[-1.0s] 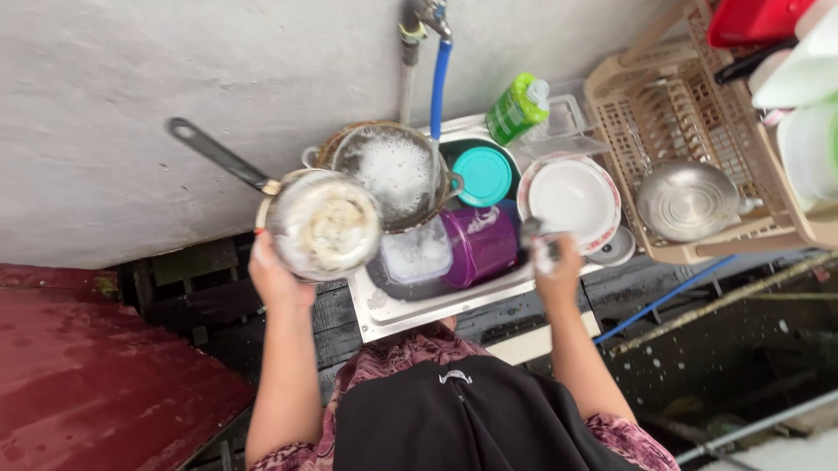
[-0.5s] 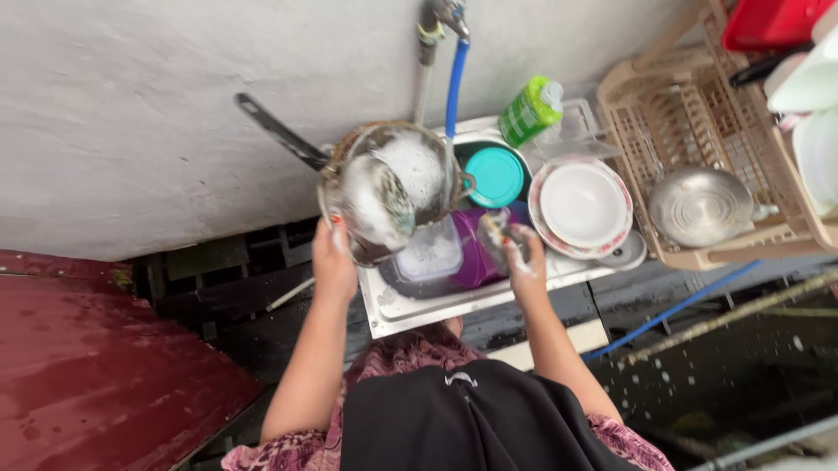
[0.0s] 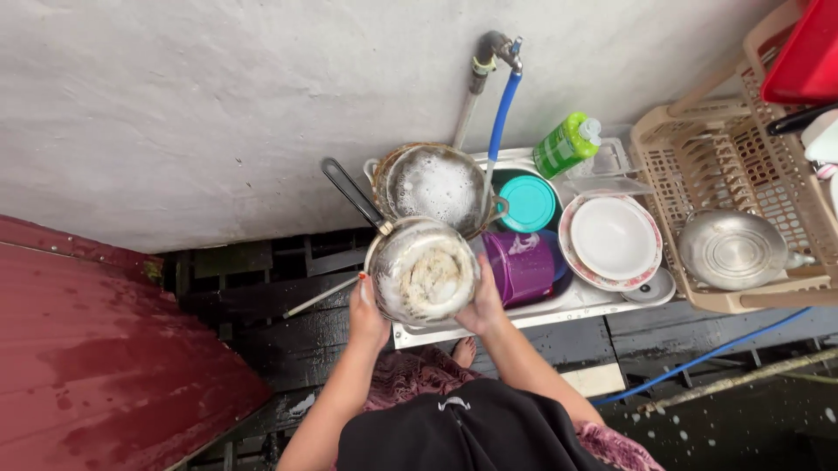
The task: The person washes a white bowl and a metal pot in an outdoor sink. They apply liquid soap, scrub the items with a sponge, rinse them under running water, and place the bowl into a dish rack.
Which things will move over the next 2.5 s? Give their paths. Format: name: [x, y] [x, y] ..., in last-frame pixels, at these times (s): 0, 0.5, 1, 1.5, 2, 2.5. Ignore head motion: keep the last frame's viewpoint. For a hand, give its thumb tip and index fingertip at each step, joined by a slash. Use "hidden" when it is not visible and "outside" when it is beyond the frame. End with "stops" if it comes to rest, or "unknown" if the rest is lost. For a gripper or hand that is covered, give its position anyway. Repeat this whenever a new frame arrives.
small metal saucepan with black handle: [423, 271] [439, 269] [429, 275] [447, 281] [447, 285] [439, 189]
left hand: [363, 279]/[388, 268] [390, 271]/[399, 263] [441, 304]/[399, 270] [435, 304]/[402, 270] [420, 311]/[401, 275] [421, 224]/[393, 211]
right hand: [487, 256]/[444, 255] [449, 289]/[445, 285] [429, 325]/[431, 313] [431, 339]/[434, 314] [427, 348]/[426, 316] [437, 224]/[449, 199]

